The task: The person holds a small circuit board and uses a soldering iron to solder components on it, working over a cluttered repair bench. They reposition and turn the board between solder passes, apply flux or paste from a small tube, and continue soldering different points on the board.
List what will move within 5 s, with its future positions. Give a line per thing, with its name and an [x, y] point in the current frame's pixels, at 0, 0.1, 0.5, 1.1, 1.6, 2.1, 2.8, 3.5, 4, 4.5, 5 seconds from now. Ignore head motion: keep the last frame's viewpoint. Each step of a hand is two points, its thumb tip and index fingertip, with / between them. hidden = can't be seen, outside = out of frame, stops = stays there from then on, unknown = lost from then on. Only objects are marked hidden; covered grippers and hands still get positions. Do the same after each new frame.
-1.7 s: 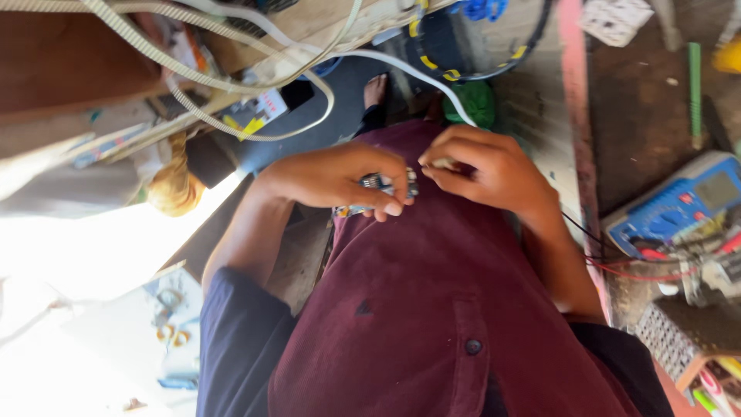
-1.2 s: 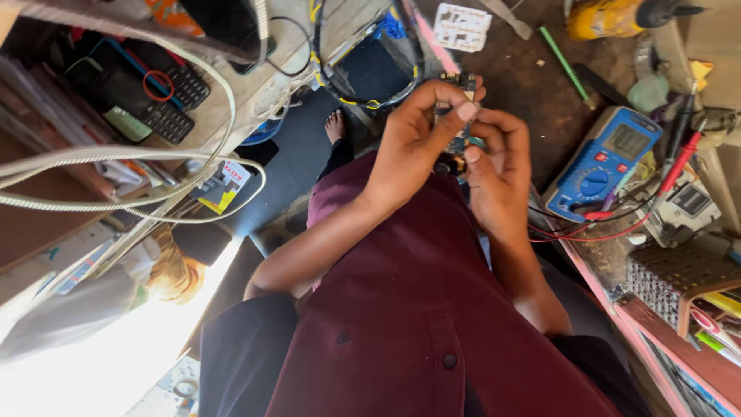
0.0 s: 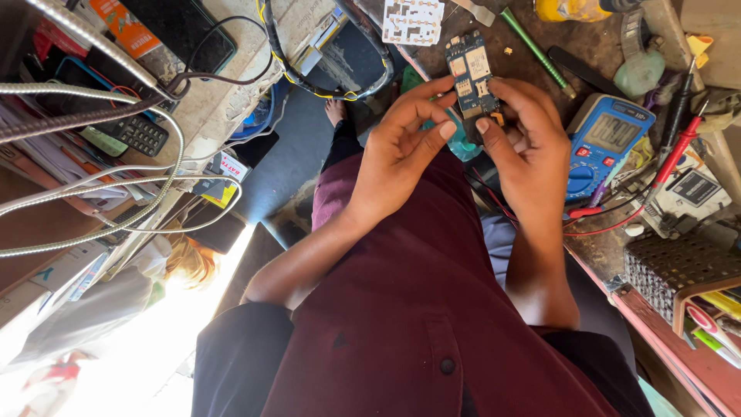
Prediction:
thin wire strand: hidden hidden hidden hidden [450, 182] [384, 229] [359, 229] [383, 236] [379, 233] [374, 239] [374, 246]
left hand: [449, 129]/[450, 126] [451, 134]/[451, 130] [457, 140]/[457, 134] [448, 140]/[447, 130] [423, 190]/[420, 183] [366, 232]/[365, 227] [355, 263]/[343, 235] [372, 250]/[361, 239] [372, 243]/[363, 237] [355, 241]/[348, 233] [366, 246]/[358, 238]
right hand: [481, 121]/[491, 81] [479, 127]/[491, 91] [484, 123]/[494, 88] [495, 129]/[500, 107] [475, 185]/[493, 161] [402, 237]/[408, 212] [389, 245]/[391, 223] [389, 231]/[396, 216] [385, 226]/[395, 215] [392, 233]/[402, 214] [375, 249]/[388, 238]

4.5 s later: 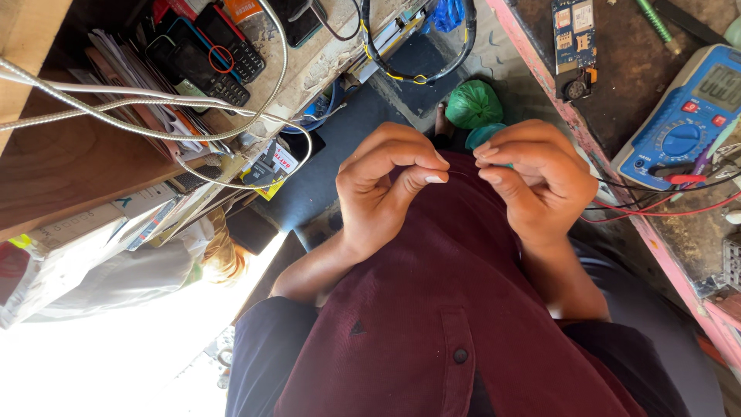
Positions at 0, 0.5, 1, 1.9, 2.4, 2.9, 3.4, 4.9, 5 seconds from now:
thin wire strand: [463, 174] [462, 181] [468, 187] [474, 189] [475, 191] [485, 196] [485, 201] hidden hidden
left hand: [444, 172]/[438, 162] [452, 181]/[447, 170] [456, 191]/[444, 178] [458, 186]/[448, 176] [464, 192]/[459, 181] [477, 203]/[459, 195] [488, 218]/[463, 203] [337, 211]/[320, 217] [325, 216]/[307, 222]
right hand: [483, 169]/[494, 150] [464, 183]/[478, 173] [475, 188]/[493, 167] [520, 170]/[525, 154] [483, 185]/[490, 179] [518, 189]/[511, 176] [504, 206]/[495, 180] unknown

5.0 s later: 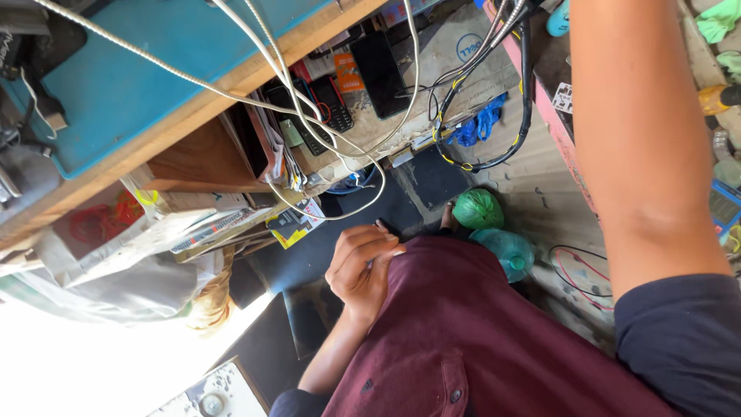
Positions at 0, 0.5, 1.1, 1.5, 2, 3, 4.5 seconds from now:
green-handled soldering iron: hidden [635, 116] [659, 232] [660, 237] [646, 216] outside [691, 201]
left hand: [403, 242]/[391, 243] [407, 224]/[397, 223] [572, 174]/[567, 165] [582, 178]/[580, 163] [490, 186]/[484, 179] [394, 197]/[385, 191] [469, 187]/[461, 179]
right hand: outside [718, 132]/[672, 114] [700, 265]/[673, 238] [692, 259]/[676, 242] [678, 237]/[676, 219] outside outside/[704, 201]

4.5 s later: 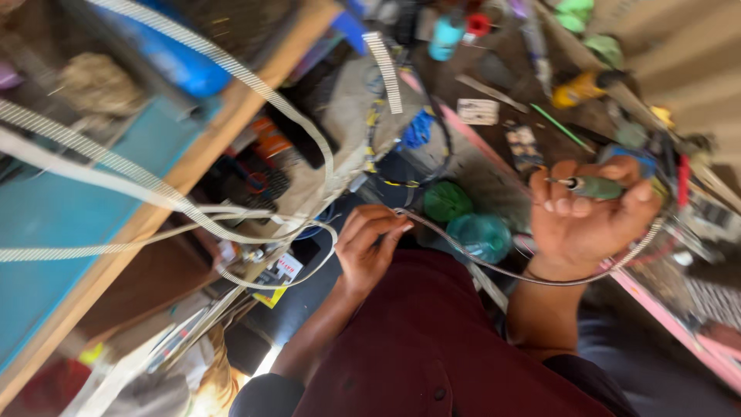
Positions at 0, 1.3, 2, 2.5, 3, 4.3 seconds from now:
green-handled soldering iron: [599, 188] [558, 167] [566, 159] [551, 161] [549, 162] [562, 155]
left hand: [410, 223]/[399, 219] [516, 149]/[512, 137] [526, 160]/[516, 149] [543, 197]/[524, 187] [545, 194]/[527, 170] [513, 155]/[519, 137]
right hand: [655, 185]/[608, 187] [549, 183]/[557, 168] [561, 178]/[559, 168] [544, 189]/[559, 177] [550, 189]/[562, 179] [574, 174]/[575, 152]

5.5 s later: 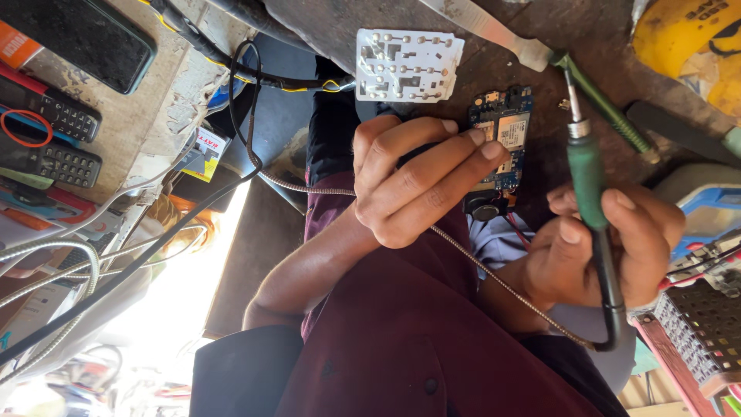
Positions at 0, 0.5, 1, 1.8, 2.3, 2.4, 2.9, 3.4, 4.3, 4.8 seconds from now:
green-handled soldering iron: [589, 191] [579, 193] [586, 200] [596, 205] [586, 297] [590, 333] [638, 234] [609, 189] [600, 197] [595, 197]
left hand: [494, 153]/[498, 144] [498, 155]/[507, 150] [483, 145]/[502, 135] [490, 177]/[501, 172] [391, 188]/[395, 178] [411, 172]/[412, 168] [469, 158]/[473, 155] [486, 143]/[495, 142] [489, 136]/[502, 133] [490, 137]/[503, 134]
right hand: [575, 225]/[617, 199] [577, 233]/[607, 200] [594, 246]/[618, 206] [627, 249]/[630, 207] [653, 348]/[622, 293] [655, 388]/[624, 337] [673, 286]/[672, 226] [649, 224]/[651, 189] [634, 223]/[642, 188] [626, 218]/[634, 190]

